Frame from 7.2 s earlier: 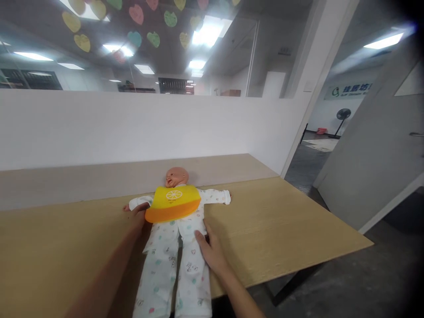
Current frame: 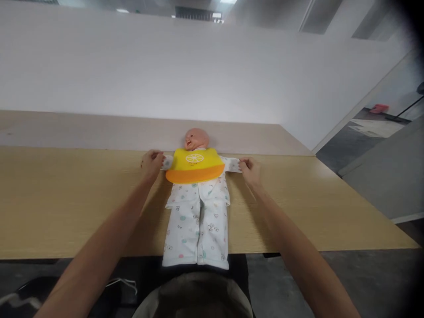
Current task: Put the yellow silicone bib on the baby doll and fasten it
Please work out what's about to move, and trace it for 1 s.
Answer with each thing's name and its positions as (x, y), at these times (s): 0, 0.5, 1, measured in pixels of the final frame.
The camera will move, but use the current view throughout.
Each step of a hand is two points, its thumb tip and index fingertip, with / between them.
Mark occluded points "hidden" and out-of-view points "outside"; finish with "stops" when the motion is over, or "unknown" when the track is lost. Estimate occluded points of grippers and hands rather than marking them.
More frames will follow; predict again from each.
left hand: (162, 155)/(163, 155) (180, 135)/(182, 143) (179, 137)/(190, 143)

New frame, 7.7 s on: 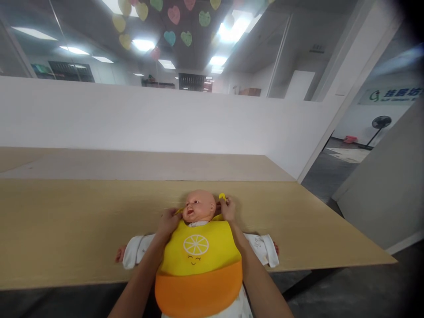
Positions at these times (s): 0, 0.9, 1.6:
yellow silicone bib with orange pocket: (197, 261) (198, 261) (213, 256)
left hand: (184, 213)/(186, 215) (196, 220)/(200, 214) (164, 233)/(168, 226)
right hand: (222, 195)/(221, 200) (204, 215)/(206, 214) (242, 190)/(244, 189)

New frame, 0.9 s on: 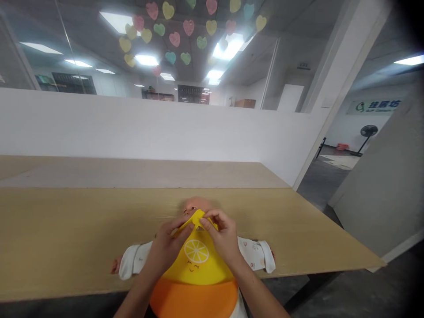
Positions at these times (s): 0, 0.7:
yellow silicone bib with orange pocket: (196, 265) (210, 258)
left hand: (194, 225)/(198, 220) (164, 238)/(167, 231)
right hand: (202, 220)/(204, 219) (236, 196)/(238, 194)

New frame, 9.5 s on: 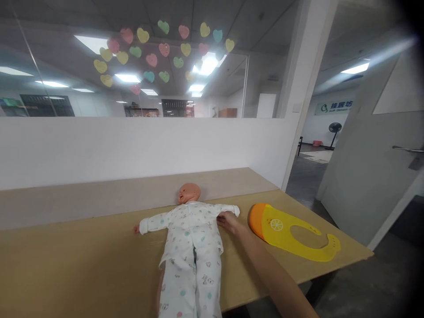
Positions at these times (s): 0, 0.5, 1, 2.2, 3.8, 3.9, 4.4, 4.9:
right hand: (218, 216)/(217, 214) (228, 226)/(226, 225) (229, 257)/(224, 251) (225, 250)/(228, 252) (339, 248)/(337, 246) (335, 248)/(339, 243) (325, 244)/(329, 243) (320, 221)/(319, 220)

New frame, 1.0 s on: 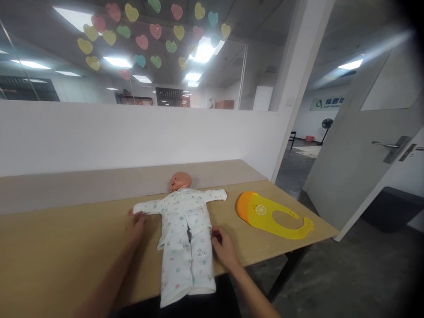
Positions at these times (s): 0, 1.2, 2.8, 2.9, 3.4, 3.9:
right hand: (214, 237)/(210, 232) (211, 232)/(214, 234) (309, 227)/(309, 226) (306, 228)/(311, 224) (299, 225)/(303, 225) (296, 206)/(295, 205)

